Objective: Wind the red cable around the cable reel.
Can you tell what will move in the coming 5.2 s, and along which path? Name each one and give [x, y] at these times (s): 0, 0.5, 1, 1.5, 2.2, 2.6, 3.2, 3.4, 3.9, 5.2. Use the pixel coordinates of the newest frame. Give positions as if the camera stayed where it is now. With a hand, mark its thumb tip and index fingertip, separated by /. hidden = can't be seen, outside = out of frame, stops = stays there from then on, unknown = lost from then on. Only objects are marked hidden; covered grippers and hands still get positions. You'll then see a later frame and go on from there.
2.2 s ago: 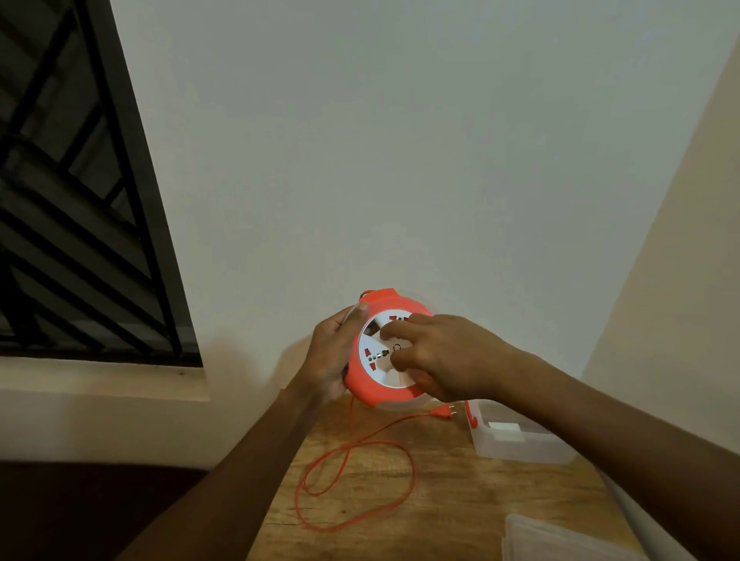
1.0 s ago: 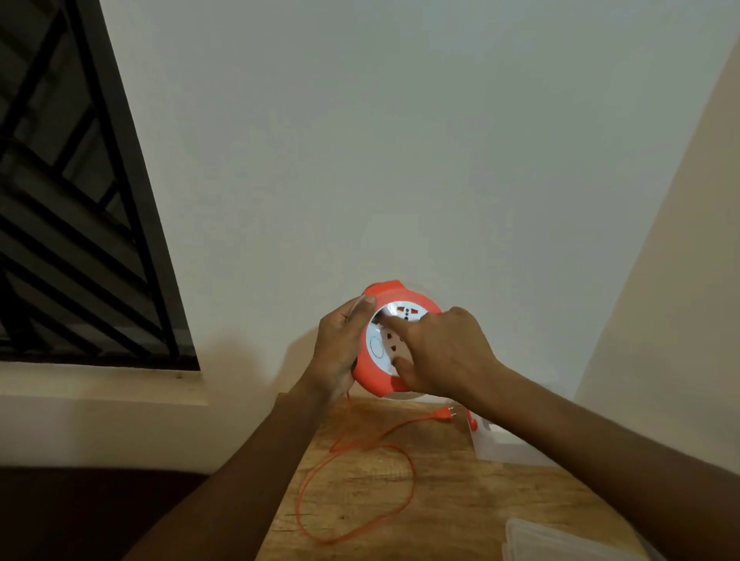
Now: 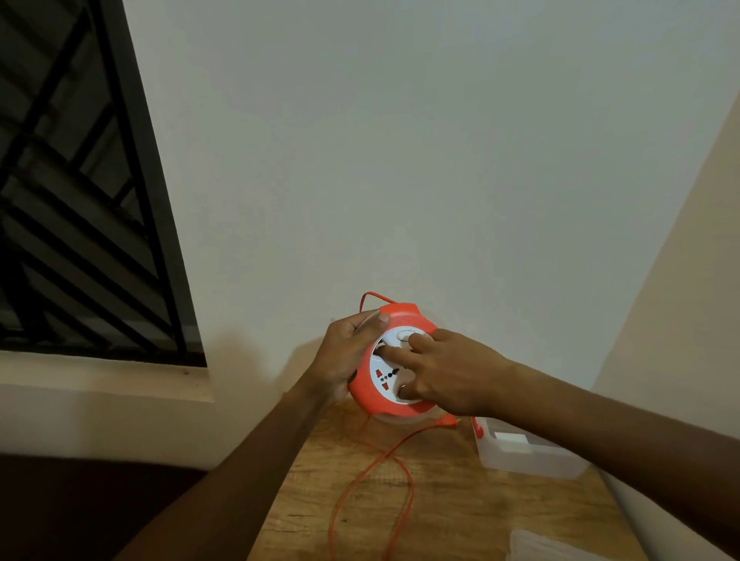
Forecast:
red and white cable reel with cord: [398, 363] [392, 377] [395, 370] [397, 334] [399, 375] [399, 379] [399, 344] [399, 355] [394, 384] [400, 348]
left hand: [383, 311]/[394, 311] [395, 319]/[403, 322] [391, 321]/[396, 319] [368, 298]/[371, 299] [383, 327]/[393, 330] [388, 329]/[398, 334] [371, 305]/[376, 302] [369, 316]/[376, 316] [378, 335]/[389, 339] [374, 315]/[376, 310]
right hand: [425, 391]/[396, 387] [414, 398]/[378, 387] [417, 393]/[375, 365] [391, 319]/[412, 307] [434, 403]/[407, 406] [425, 397]/[399, 398] [398, 330]/[403, 307] [399, 370]/[404, 330] [425, 413]/[397, 406] [380, 348]/[407, 317]

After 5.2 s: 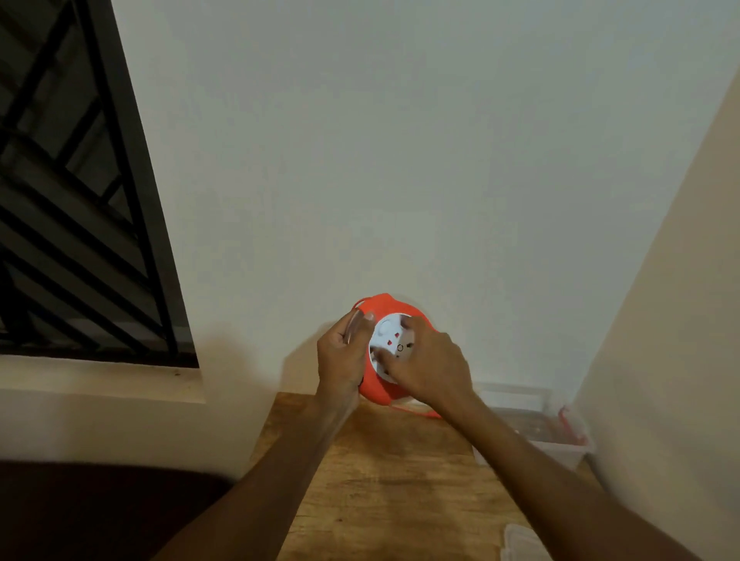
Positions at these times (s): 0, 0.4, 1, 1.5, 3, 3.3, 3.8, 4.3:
red and white cable reel with cord: [395, 348] [383, 345] [387, 381] [392, 393] [388, 356] [390, 357] [392, 348] [392, 330]
left hand: [369, 315]/[370, 309] [347, 315]/[356, 315] [377, 332]/[382, 329] [387, 340]/[394, 339] [355, 315]/[364, 314] [358, 319]/[366, 319] [361, 306]/[365, 305] [352, 297]/[358, 299]
right hand: [375, 348]/[402, 317] [388, 369]/[384, 351] [413, 409]/[378, 403] [419, 407]/[388, 409] [412, 382]/[364, 354] [415, 382]/[360, 354] [397, 375]/[367, 328] [376, 311]/[395, 295]

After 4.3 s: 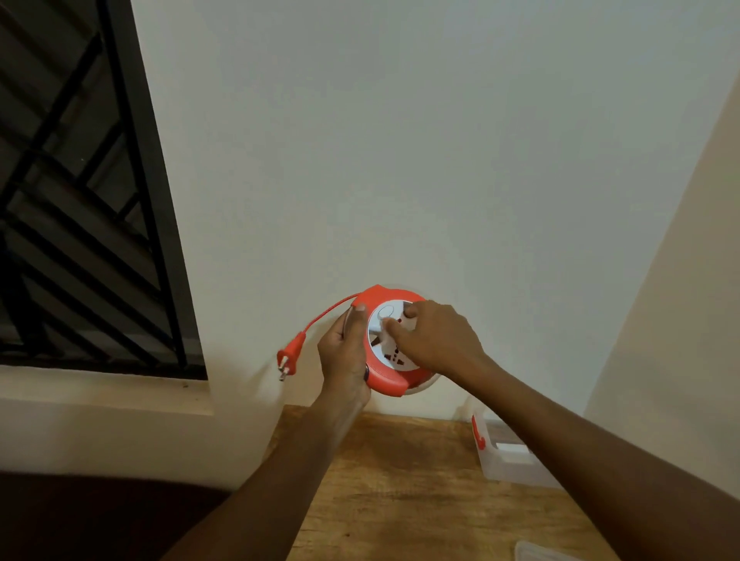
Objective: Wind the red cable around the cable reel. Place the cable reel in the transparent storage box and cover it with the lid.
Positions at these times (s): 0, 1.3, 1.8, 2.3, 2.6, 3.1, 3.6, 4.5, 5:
red and white cable reel with cord: [399, 340] [390, 350] [393, 341] [393, 352] [393, 355] [385, 403] [367, 456] [342, 473] [345, 467]
left hand: [360, 308]/[366, 310] [358, 315]/[365, 313] [360, 310]/[370, 305] [357, 319]/[364, 315] [356, 321]/[366, 318] [360, 364]/[367, 370] [342, 448]/[339, 427] [317, 468]/[318, 454] [375, 436]/[375, 429]
right hand: [384, 321]/[401, 306] [398, 372]/[364, 334] [371, 337]/[395, 307] [384, 356]/[400, 318] [402, 349]/[424, 313] [398, 400]/[417, 383] [382, 460]/[396, 442] [360, 480]/[377, 460] [426, 505]/[445, 477]

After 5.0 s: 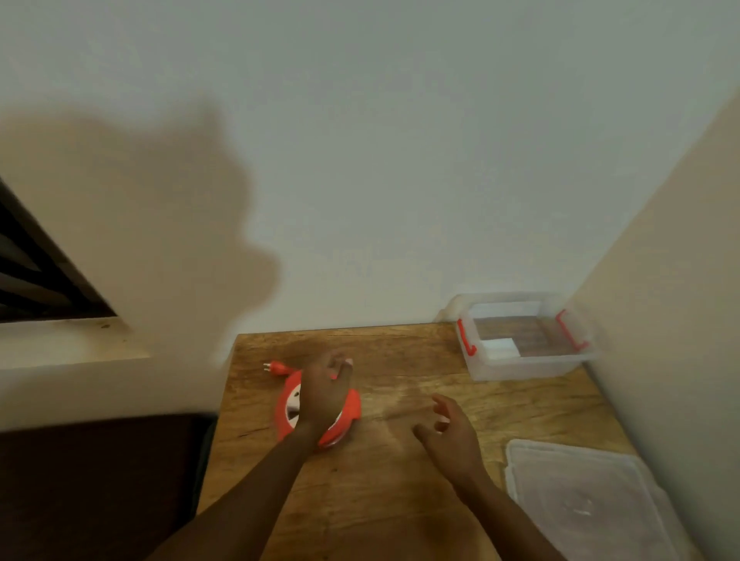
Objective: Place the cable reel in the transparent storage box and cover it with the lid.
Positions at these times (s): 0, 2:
transparent storage box with red latches: [521, 337] [416, 362]
transparent plastic lid: [589, 505] [504, 497]
left hand: [348, 363]/[347, 353] [357, 382]/[350, 374]
right hand: [413, 426]/[431, 392] [531, 482]/[518, 474]

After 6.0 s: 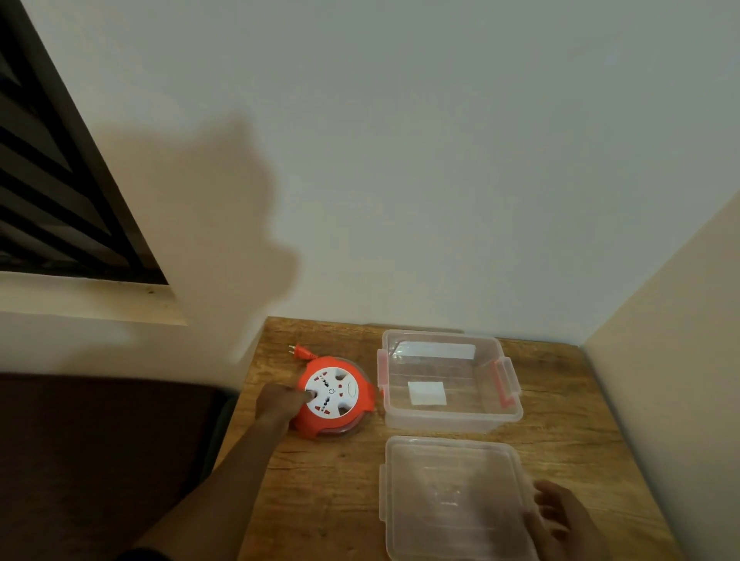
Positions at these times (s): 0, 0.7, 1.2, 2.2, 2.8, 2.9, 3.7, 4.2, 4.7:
red and white cable reel with cord: hidden [312, 366] [428, 348] [449, 385] stops
transparent plastic lid: [457, 501] [457, 501] [457, 501] [457, 501] [457, 501] [457, 501] [457, 501] [457, 501] [475, 512]

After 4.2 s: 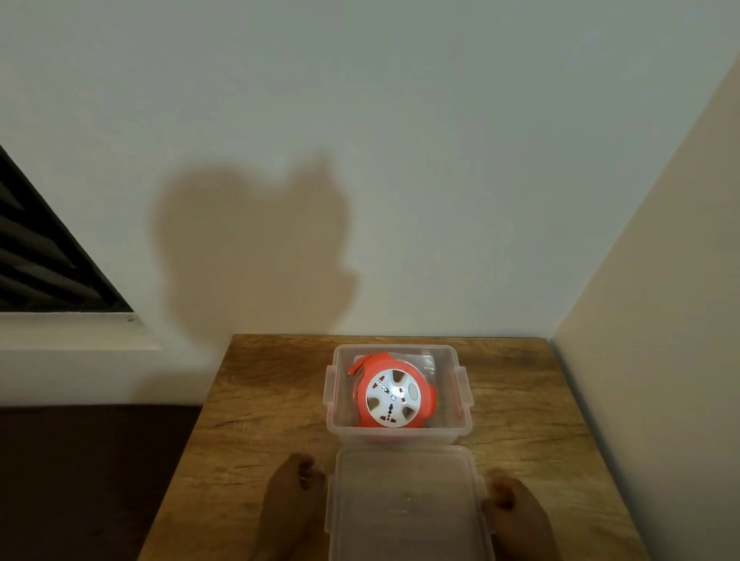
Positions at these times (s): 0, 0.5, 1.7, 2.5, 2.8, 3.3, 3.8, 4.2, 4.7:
transparent plastic lid: [408, 505] [422, 518] [394, 380] [396, 389] [396, 390] [401, 390] [398, 388] [393, 388] [392, 389]
left hand: [320, 471]/[315, 462] [331, 511]/[335, 498] [323, 394]/[324, 380] [329, 393]/[329, 381] [326, 397]/[328, 384] [326, 400]/[326, 389] [327, 401]/[324, 386] [338, 408]/[341, 393] [326, 399]/[337, 393]
right hand: [480, 500]/[485, 480] [502, 539]/[501, 526] [457, 382]/[463, 362] [456, 392]/[460, 382] [460, 396]/[465, 380] [461, 407]/[468, 406] [460, 399]/[463, 387] [452, 394]/[454, 388] [452, 391]/[454, 378]

